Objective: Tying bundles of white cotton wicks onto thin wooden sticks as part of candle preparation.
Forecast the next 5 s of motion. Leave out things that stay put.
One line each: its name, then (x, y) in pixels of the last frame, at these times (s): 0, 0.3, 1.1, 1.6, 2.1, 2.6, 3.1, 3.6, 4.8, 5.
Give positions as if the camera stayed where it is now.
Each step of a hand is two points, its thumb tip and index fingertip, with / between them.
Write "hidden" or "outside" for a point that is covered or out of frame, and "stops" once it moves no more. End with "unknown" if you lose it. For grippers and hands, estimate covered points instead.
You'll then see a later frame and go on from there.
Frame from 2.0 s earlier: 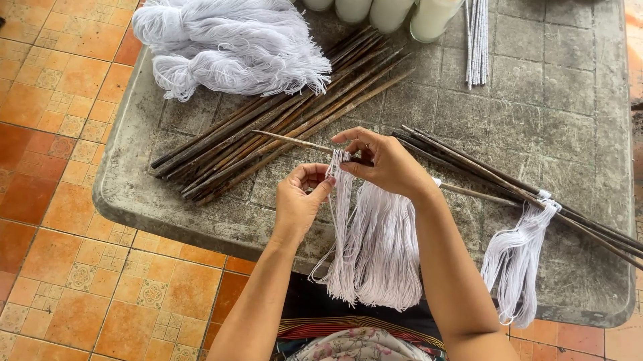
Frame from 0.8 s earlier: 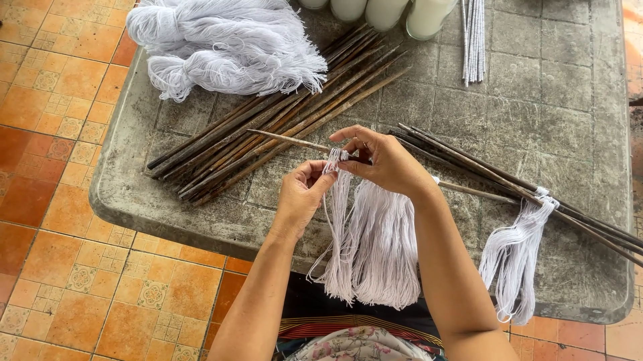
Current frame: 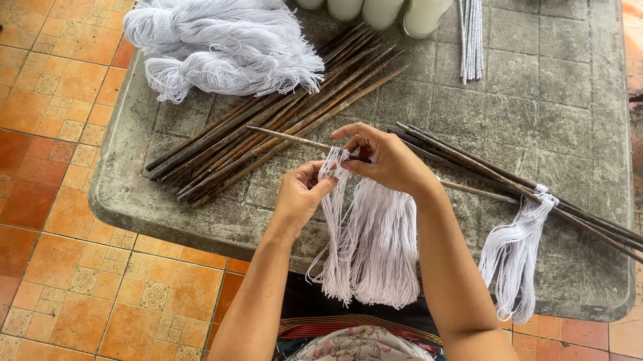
left hand: (339, 180)/(337, 167) (337, 178)/(337, 174) (340, 178)/(330, 172) (336, 183)/(335, 167) (343, 184)/(341, 176) (340, 183)/(335, 179) (337, 182)/(333, 182) (341, 181)/(335, 178) (317, 170)/(334, 149) (322, 145)/(319, 121)
right hand: (344, 167)/(337, 136) (346, 166)/(337, 137) (344, 168)/(339, 137) (346, 168)/(339, 138) (345, 167)/(339, 138) (346, 168)/(341, 137) (349, 165)/(338, 132) (347, 166)/(339, 136) (343, 181)/(339, 166) (340, 180)/(338, 167)

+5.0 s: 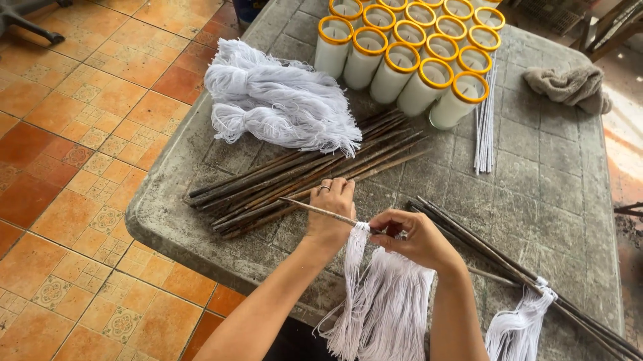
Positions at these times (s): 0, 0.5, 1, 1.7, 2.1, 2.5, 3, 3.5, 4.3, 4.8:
wooden stick draped with white wicks: (400, 269) (400, 266) (401, 266) (408, 266) (408, 268) (417, 262) (408, 259) (386, 258) (405, 248) (405, 248)
thin brown wooden stick: hidden (331, 204) (274, 266) (211, 246) (236, 239) (309, 228) (295, 217) (330, 216) (539, 295) (527, 277)
small bundle of white wicks: (354, 286) (353, 289) (350, 293) (355, 290) (362, 288) (372, 283) (327, 263) (269, 271) outside (500, 339)
left hand: (349, 206)/(351, 185) (351, 204)/(341, 190) (288, 257)/(310, 234) (245, 247)/(233, 241) (279, 243)/(264, 240) (314, 238)/(308, 230) (311, 210)/(319, 211) (331, 226)/(347, 227) (545, 295)/(554, 296) (530, 290)/(547, 270)
right hand: (372, 244)/(370, 231) (370, 246)/(370, 234) (375, 243)/(372, 230) (386, 240)/(377, 222) (397, 240)/(384, 224) (401, 238)/(392, 218) (380, 237)/(376, 216) (339, 252)/(343, 184) outside (571, 348)/(577, 325)

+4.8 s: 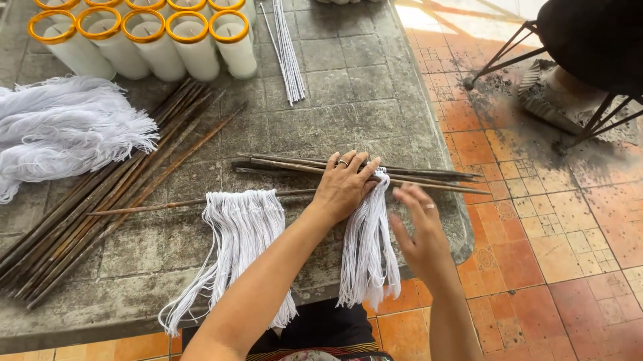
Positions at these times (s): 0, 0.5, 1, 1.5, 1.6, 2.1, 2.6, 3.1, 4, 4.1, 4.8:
wooden stick draped with white wicks: (244, 208) (244, 208) (244, 208) (225, 230) (221, 236) (223, 232) (222, 239) (217, 240) (223, 241) (227, 245) (219, 245)
small bundle of white wicks: (366, 239) (355, 235) (338, 244) stops
small bundle of white wicks: hidden hidden hidden hidden hidden hidden hidden hidden (181, 277) (193, 287) (183, 288)
left hand: (374, 185)/(378, 161) (341, 232)/(351, 224) (172, 224)/(176, 220) (126, 231)/(151, 227) (152, 240)/(166, 212) (201, 267)/(206, 259) (183, 228)/(190, 219) (196, 238)/(197, 230) (183, 300)/(193, 317) outside (195, 250)/(189, 235)
right hand: (391, 219)/(394, 196) (333, 301)/(339, 262) (298, 212)/(286, 190) (277, 226)/(266, 221) (256, 236)/(245, 233) (246, 226)/(243, 217) (192, 235)/(195, 222) (197, 233)/(189, 222) (197, 232)/(179, 219) (202, 235)/(178, 223) (177, 232)/(170, 217)

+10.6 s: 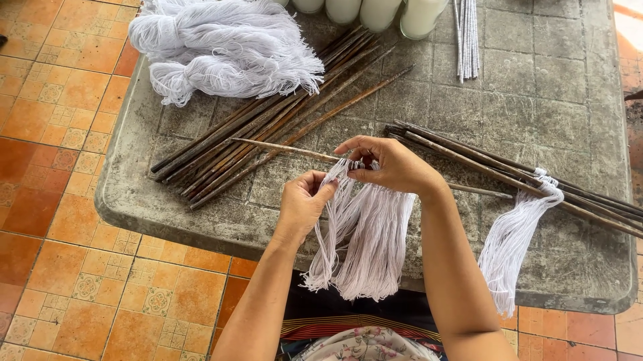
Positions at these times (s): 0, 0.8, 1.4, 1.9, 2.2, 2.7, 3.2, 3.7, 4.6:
left hand: (341, 183)/(338, 182) (342, 185)/(336, 183) (349, 193)/(341, 177) (344, 184)/(337, 185) (341, 181)/(335, 183) (350, 184)/(344, 183) (338, 174)/(334, 174) (347, 175)/(344, 185) (326, 195)/(343, 183)

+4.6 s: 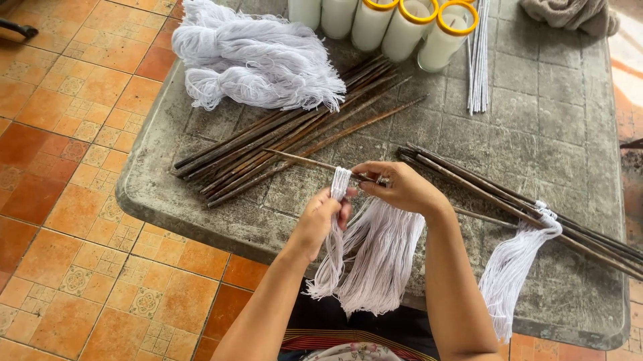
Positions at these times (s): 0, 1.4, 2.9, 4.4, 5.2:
wooden stick draped with white wicks: (394, 217) (394, 220) (403, 224) (381, 209) (389, 214)
thin reddish-brown wooden stick: (313, 149) (235, 212) (201, 207) (314, 220) (202, 217)
small bundle of white wicks: (334, 236) (337, 245) (344, 247) (346, 238) (263, 208)
left hand: (339, 206)/(356, 197) (253, 217)/(257, 201) (260, 205)/(259, 200) (343, 195)/(344, 193) (255, 171)/(244, 161)
right hand: (361, 188)/(350, 175) (364, 203)/(356, 189) (372, 201)/(364, 185) (353, 189)/(355, 190) (375, 205)/(370, 191)

